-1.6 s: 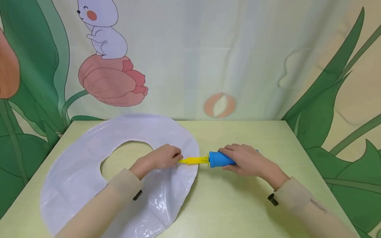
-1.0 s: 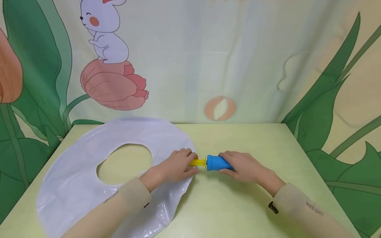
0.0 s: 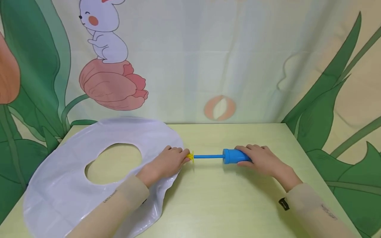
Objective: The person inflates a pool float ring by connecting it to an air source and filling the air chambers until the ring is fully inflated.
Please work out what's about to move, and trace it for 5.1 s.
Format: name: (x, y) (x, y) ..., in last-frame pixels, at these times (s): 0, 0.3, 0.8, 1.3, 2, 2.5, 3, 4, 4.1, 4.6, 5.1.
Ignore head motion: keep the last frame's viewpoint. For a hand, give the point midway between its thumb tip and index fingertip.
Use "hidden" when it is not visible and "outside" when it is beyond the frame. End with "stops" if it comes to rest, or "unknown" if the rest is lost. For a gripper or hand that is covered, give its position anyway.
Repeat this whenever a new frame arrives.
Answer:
blue hand pump with yellow nozzle: (230, 156) (232, 151) (211, 154) (219, 153) (217, 152) (212, 151) (233, 147) (215, 146) (220, 146) (231, 145) (205, 148)
left hand: (184, 155) (183, 154) (190, 154) (188, 152) (190, 151) (189, 149) (183, 146) (186, 145) (185, 145) (184, 145) (189, 145)
right hand: (228, 152) (232, 148) (210, 150) (218, 150) (215, 148) (212, 147) (230, 144) (213, 143) (219, 142) (227, 142) (204, 143)

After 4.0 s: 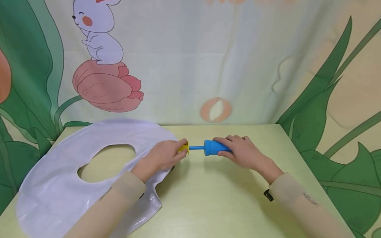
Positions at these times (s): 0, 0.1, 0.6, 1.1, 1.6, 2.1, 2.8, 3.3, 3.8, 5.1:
blue hand pump with yellow nozzle: (211, 147) (217, 148) (227, 147) (202, 150) (221, 151) (223, 150) (202, 152) (227, 145) (201, 147) (209, 150)
right hand: (210, 144) (215, 144) (224, 144) (200, 145) (219, 147) (220, 145) (201, 148) (224, 142) (199, 143) (207, 146)

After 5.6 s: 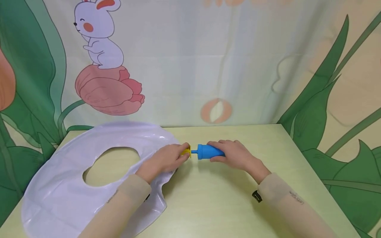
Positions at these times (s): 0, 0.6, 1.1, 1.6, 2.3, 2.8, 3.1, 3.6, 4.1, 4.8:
blue hand pump with yellow nozzle: (205, 151) (228, 147) (203, 151) (217, 149) (213, 147) (206, 149) (225, 148) (219, 148) (202, 149) (224, 141)
left hand: (185, 150) (180, 149) (183, 149) (180, 149) (183, 147) (184, 148) (183, 148) (181, 147) (183, 148) (178, 144)
right hand: (204, 149) (225, 144) (201, 147) (214, 146) (211, 144) (205, 146) (222, 144) (217, 144) (202, 145) (221, 138)

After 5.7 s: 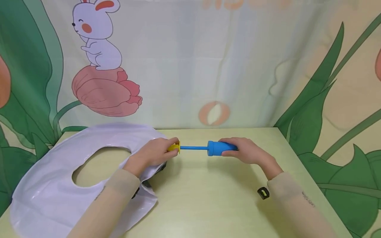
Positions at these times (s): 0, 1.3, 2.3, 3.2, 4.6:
blue hand pump with yellow nozzle: (214, 148) (217, 144) (201, 144) (202, 147) (198, 148)
right hand: (213, 144) (215, 141) (200, 141) (201, 144) (198, 144)

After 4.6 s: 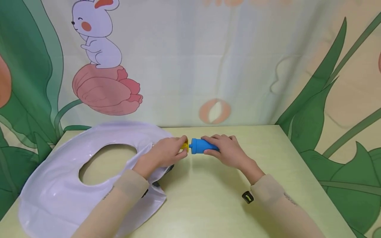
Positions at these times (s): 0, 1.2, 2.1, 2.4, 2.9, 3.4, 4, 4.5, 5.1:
blue hand pump with yellow nozzle: (199, 146) (203, 145) (219, 141) (202, 143) (211, 143) (214, 145) (203, 145) (221, 143) (200, 145)
right hand: (199, 142) (202, 141) (217, 138) (202, 139) (210, 139) (212, 141) (202, 141) (218, 140) (200, 141)

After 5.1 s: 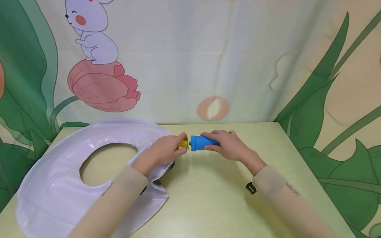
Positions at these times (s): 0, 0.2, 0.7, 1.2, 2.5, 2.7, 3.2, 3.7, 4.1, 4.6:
white inflatable pool ring: (78, 188) (74, 188) (67, 189) (70, 190) (70, 190) (66, 190) (64, 190) (71, 191) (64, 191) (70, 190)
blue hand pump with yellow nozzle: (198, 143) (206, 140) (215, 135) (189, 141) (190, 141) (201, 136) (208, 135) (193, 142) (212, 137) (197, 138)
left hand: (182, 142) (177, 141) (170, 138) (174, 140) (173, 140) (168, 138) (166, 137) (175, 141) (166, 139) (174, 139)
right hand: (198, 139) (206, 137) (212, 133) (190, 137) (191, 137) (200, 134) (207, 132) (192, 140) (210, 135) (197, 136)

